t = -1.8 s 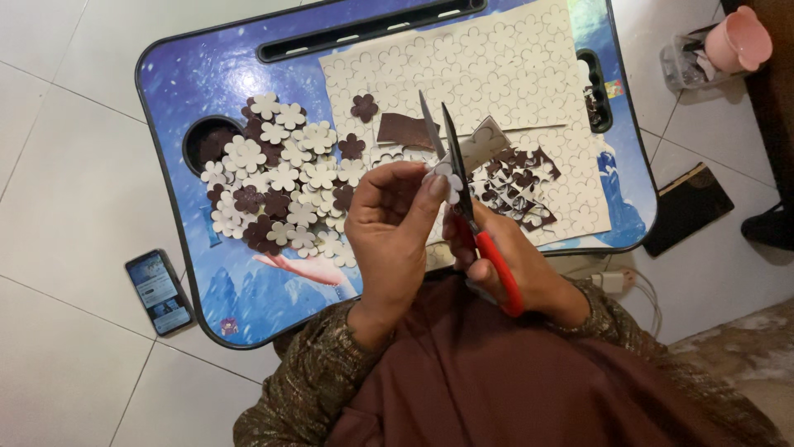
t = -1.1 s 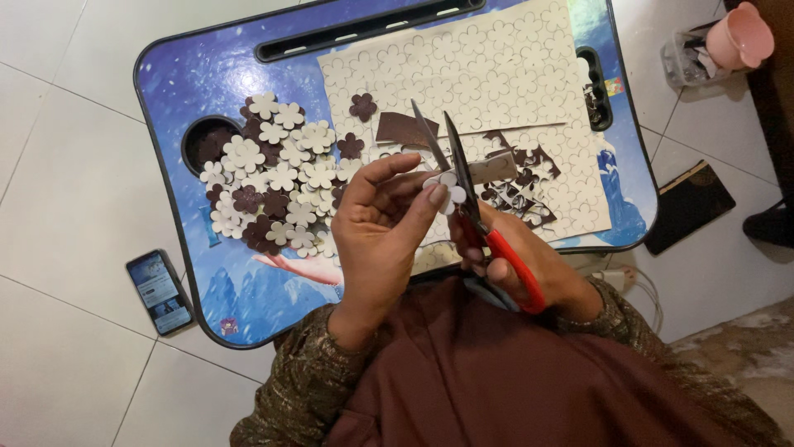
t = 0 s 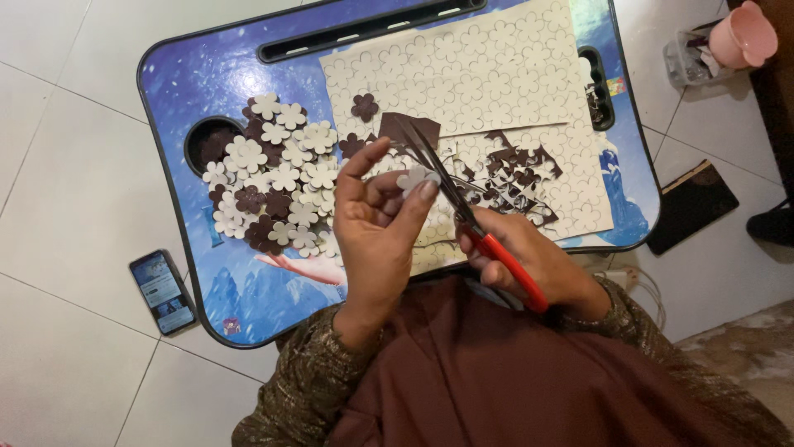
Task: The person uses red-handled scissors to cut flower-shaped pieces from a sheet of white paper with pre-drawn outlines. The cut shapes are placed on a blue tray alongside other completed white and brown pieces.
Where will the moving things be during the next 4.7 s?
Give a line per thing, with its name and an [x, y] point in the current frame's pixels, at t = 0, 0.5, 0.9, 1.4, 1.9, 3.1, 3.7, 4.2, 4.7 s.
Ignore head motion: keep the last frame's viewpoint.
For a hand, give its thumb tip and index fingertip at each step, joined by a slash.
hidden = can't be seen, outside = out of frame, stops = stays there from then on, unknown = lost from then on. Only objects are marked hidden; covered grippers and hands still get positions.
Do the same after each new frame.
white paper flower cutout: [418, 183] [428, 190] [419, 181] [422, 184] [422, 185] [416, 182] [417, 178] [438, 187] [442, 185]
left hand: [424, 188]/[385, 141] [439, 196]/[407, 149] [422, 192]/[386, 142] [427, 193]/[392, 146] [427, 194]/[394, 146] [409, 188]/[372, 141] [402, 182]/[365, 137] [436, 197]/[410, 162] [447, 198]/[433, 187]
right hand: [495, 275]/[470, 254] [497, 277]/[455, 230] [500, 272]/[470, 248] [492, 280]/[453, 224] [493, 281]/[455, 231] [498, 286]/[487, 256] [494, 285]/[485, 262] [495, 270]/[450, 245] [483, 273]/[436, 217]

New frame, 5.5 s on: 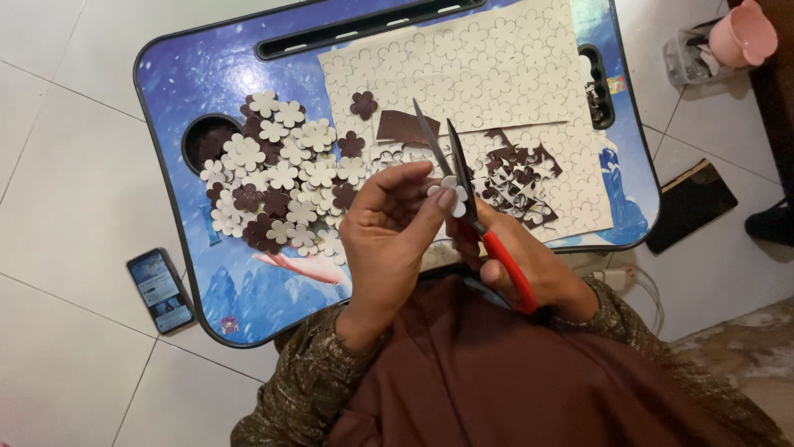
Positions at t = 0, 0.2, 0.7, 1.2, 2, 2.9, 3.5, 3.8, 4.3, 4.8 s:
red-handled scissors: [473, 221] [474, 223] [473, 226] [472, 234] [491, 205] [513, 193] [490, 206] [471, 214] [470, 221] [468, 223]
white paper flower cutout: [449, 195] [446, 194] [434, 201] [422, 209] [377, 164] hidden hidden hidden hidden hidden
small paper piece with flower outline: hidden hidden hidden [440, 176] [440, 176] [414, 160] [393, 146] [414, 161] [427, 181] [427, 180]
left hand: [444, 198]/[430, 168] [436, 196]/[418, 162] [428, 200]/[388, 131] [418, 208]/[384, 135] [367, 184]/[338, 132] [460, 186]/[452, 175] [379, 158]/[357, 115] [408, 174]/[392, 130] [429, 195]/[403, 149] [429, 197]/[407, 156]
right hand: [498, 273]/[447, 231] [492, 271]/[460, 242] [497, 280]/[463, 242] [488, 286]/[470, 238] [491, 234]/[481, 229] [501, 243]/[513, 198] [497, 262]/[467, 215] [478, 262]/[445, 222] [486, 274]/[438, 226] [484, 272]/[446, 235]

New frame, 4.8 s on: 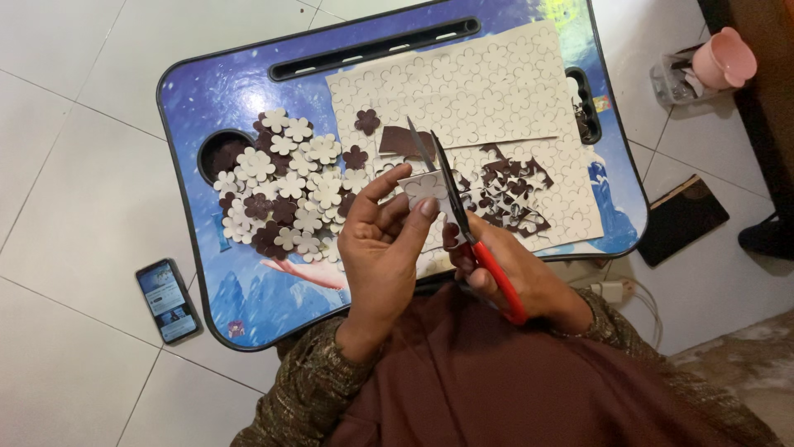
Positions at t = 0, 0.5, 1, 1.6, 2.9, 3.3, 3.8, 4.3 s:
small paper piece with flower outline: [426, 190] [421, 192] [428, 197] [412, 208] [446, 202] [443, 199] [449, 209] [439, 213]
left hand: [428, 207]/[407, 169] [417, 207]/[396, 163] [426, 209]/[404, 161] [410, 203]/[378, 148] [449, 216]/[438, 216] [449, 213]/[445, 207] [449, 211]/[442, 192] [435, 207]/[423, 180]
right hand: [480, 276]/[445, 245] [487, 283]/[461, 255] [490, 281]/[450, 245] [491, 291]/[472, 259] [492, 281]/[455, 257] [484, 277]/[453, 254] [499, 280]/[447, 237] [496, 278]/[453, 248]

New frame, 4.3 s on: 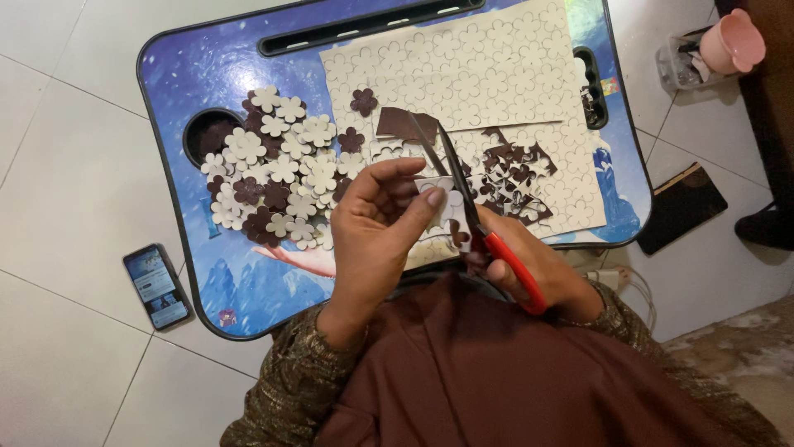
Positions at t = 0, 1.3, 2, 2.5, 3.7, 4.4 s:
red-handled scissors: [475, 221] [474, 220] [472, 226] [474, 220] [474, 224] [466, 201]
small paper piece with flower outline: [439, 200] [424, 192] [411, 180] [423, 183] [414, 176] [438, 165]
left hand: [434, 194]/[422, 165] [437, 195]/[410, 148] [416, 184]/[385, 138] [439, 197]/[404, 136] [413, 182]/[374, 124] [448, 185]/[434, 156]
right hand: [497, 268]/[452, 236] [491, 267]/[449, 233] [499, 271]/[472, 257] [497, 268]/[450, 237] [498, 273]/[479, 254] [492, 246]/[445, 226]

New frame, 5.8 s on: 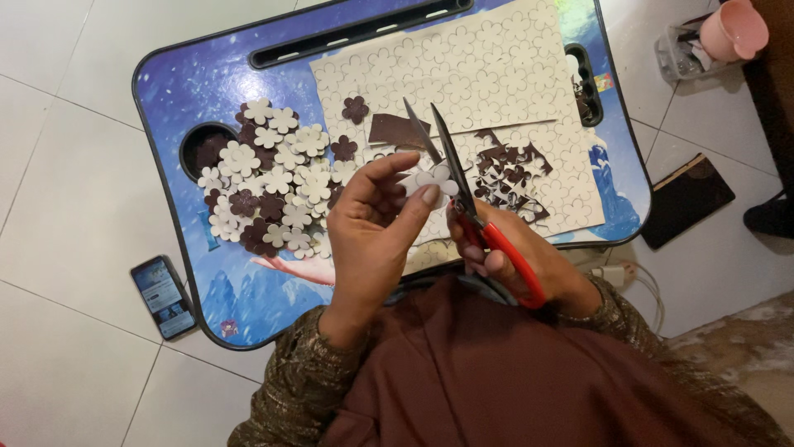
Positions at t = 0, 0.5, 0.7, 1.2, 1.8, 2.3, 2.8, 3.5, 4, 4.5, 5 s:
red-handled scissors: [473, 215] [474, 218] [473, 219] [471, 220] [475, 222] [472, 226] [471, 231] [471, 220] [468, 215] [470, 217] [475, 220]
small paper piece with flower outline: [431, 185] [421, 184] [415, 182] [410, 175] [415, 178] [414, 170] [421, 172] [428, 176] [440, 182] [434, 185] [434, 193]
left hand: [430, 191]/[414, 158] [414, 188]/[392, 149] [406, 186]/[386, 150] [427, 186]/[385, 131] [434, 193]/[391, 130] [412, 187]/[364, 125] [401, 177]/[347, 119] [430, 192]/[388, 136] [449, 196]/[427, 166] [437, 188]/[409, 154] [437, 196]/[405, 148]
right hand: [497, 256]/[455, 241] [500, 261]/[465, 247] [505, 265]/[477, 255] [494, 264]/[459, 246] [502, 269]/[460, 239] [499, 273]/[475, 256] [496, 279]/[481, 263] [501, 268]/[447, 244] [489, 263]/[445, 235] [491, 266]/[449, 234] [496, 269]/[461, 243]

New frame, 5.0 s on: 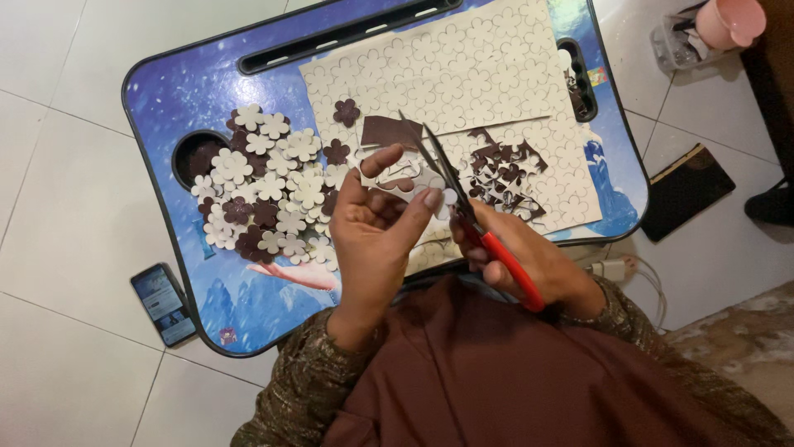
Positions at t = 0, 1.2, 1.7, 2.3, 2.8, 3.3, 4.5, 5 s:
small paper piece with flower outline: [429, 194] [429, 201] [426, 199] [419, 175] [421, 180] [422, 179] [422, 184] [415, 187]
left hand: [432, 197]/[399, 149] [431, 201]/[402, 147] [427, 200]/[398, 147] [412, 186]/[375, 135] [430, 194]/[396, 145] [428, 195]/[394, 144] [423, 194]/[374, 131] [410, 188]/[355, 126]
right hand: [493, 269]/[459, 243] [495, 278]/[459, 230] [493, 277]/[471, 244] [485, 271]/[465, 243] [483, 271]/[457, 229] [485, 271]/[465, 237] [485, 275]/[460, 225] [496, 278]/[475, 254]

